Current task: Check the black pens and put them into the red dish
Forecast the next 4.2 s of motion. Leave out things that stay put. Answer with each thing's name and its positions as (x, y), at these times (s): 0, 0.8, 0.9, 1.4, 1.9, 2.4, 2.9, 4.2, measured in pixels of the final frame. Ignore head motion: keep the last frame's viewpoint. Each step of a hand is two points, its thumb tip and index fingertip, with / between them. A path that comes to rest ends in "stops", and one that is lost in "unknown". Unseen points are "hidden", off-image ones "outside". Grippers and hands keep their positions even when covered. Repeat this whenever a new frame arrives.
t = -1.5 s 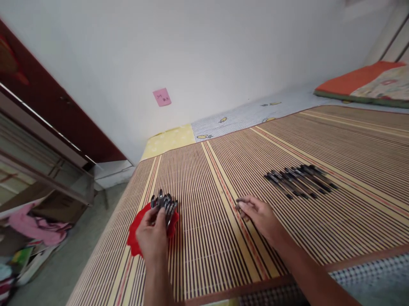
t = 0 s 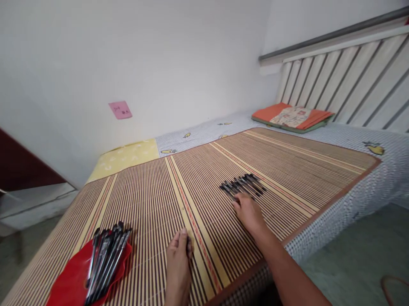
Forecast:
black pen: hidden (179, 224) (177, 226) (184, 223) (171, 225) (169, 227) (182, 229) (196, 231)
thin black pen refill: hidden hidden hidden (227, 194) (200, 217) (182, 220) (195, 225) (216, 206)
left hand: (190, 228)/(188, 240) (185, 226)/(185, 223) (182, 226)/(182, 224) (186, 228)/(189, 222) (185, 228)/(184, 221) (184, 231)/(182, 230) (197, 234)/(195, 236) (199, 231)/(203, 231)
right hand: (234, 201)/(233, 200) (194, 238)/(191, 238) (194, 238)/(190, 239) (232, 200)/(230, 200) (198, 218)/(198, 222) (188, 229)/(187, 232) (194, 217)/(193, 220) (229, 193)/(226, 189)

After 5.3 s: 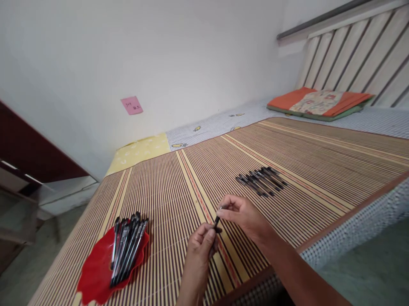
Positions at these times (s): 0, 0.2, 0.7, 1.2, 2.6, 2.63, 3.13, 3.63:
black pen: (215, 227) (214, 221) (216, 223) (216, 225) (207, 225) (207, 225) (206, 224) (211, 222)
black pen cap: hidden hidden hidden hidden hidden hidden (239, 194) (225, 193)
left hand: (216, 228)/(218, 232) (214, 226)/(215, 233) (217, 227)/(218, 233) (217, 226)/(217, 236) (209, 222)/(212, 224) (209, 222)/(212, 224) (209, 223)/(211, 226) (215, 224)/(216, 227)
right hand: (216, 214)/(221, 211) (219, 204)/(212, 199) (219, 206)/(215, 205) (219, 207)/(220, 209) (236, 194)/(237, 188) (237, 194)/(237, 188) (240, 195)/(237, 192) (225, 192)/(225, 190)

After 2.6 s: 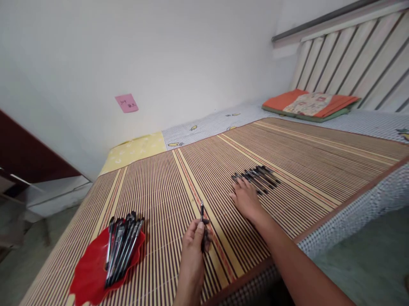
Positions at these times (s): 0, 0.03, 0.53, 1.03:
black pen cap: hidden hidden (235, 193) (221, 192)
right hand: (232, 192)/(233, 186) (232, 192)/(233, 186) (235, 193)/(233, 191) (221, 191)/(221, 188)

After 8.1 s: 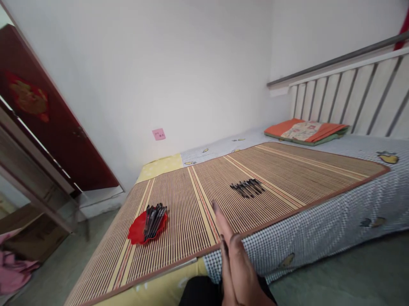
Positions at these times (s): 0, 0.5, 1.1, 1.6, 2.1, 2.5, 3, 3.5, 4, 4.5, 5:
black pen: hidden hidden hidden (237, 189) (239, 192) (216, 196) (198, 205) (204, 205) (205, 201) (207, 200) (210, 199)
thin black pen refill: hidden hidden hidden hidden hidden hidden hidden (236, 193) (223, 191) (217, 181) (218, 178)

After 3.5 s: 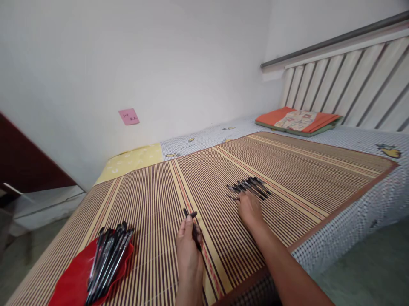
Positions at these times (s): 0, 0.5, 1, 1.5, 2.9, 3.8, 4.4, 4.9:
black pen: (192, 229) (194, 222) (199, 220) (203, 219) (200, 223) (205, 217) stops
thin black pen refill: (233, 198) (218, 198) (213, 189) (217, 187) hidden hidden hidden hidden
left hand: (191, 215)/(194, 218) (195, 213)/(199, 218) (202, 215)/(205, 221) (204, 218)/(209, 218) (199, 215)/(205, 213) (205, 216)/(210, 214) (206, 217)/(212, 219) (207, 218)/(209, 217)
right hand: (239, 201)/(238, 200) (222, 202)/(220, 202) (212, 196)/(211, 195) (214, 193)/(213, 191) (209, 200)/(200, 194) (210, 197)/(198, 197) (206, 208)/(205, 204) (204, 207)/(201, 205)

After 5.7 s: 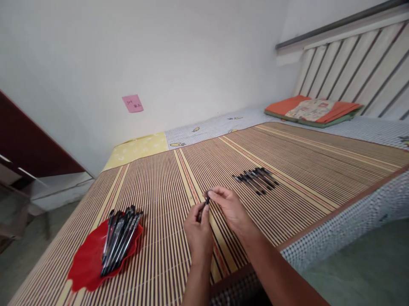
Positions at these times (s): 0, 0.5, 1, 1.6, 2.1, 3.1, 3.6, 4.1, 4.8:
black pen: (203, 208) (200, 204) (199, 204) (201, 204) (206, 205) (212, 203) (205, 199) (163, 216) (101, 239)
black pen cap: hidden hidden (225, 201) (220, 193) (222, 185) (217, 193) (206, 191) hidden hidden
left hand: (209, 206)/(210, 204) (202, 202)/(205, 207) (201, 202)/(204, 204) (205, 203)/(205, 200) (211, 206)/(212, 204) (214, 208)/(214, 206) (206, 208)/(208, 204) unknown
right hand: (207, 193)/(207, 195) (228, 188)/(234, 180) (227, 189)/(229, 188) (219, 193)/(219, 192) (223, 183)/(219, 178) (214, 192)/(215, 198) (212, 192)/(209, 197) (212, 197)/(211, 199) (210, 201)/(208, 202)

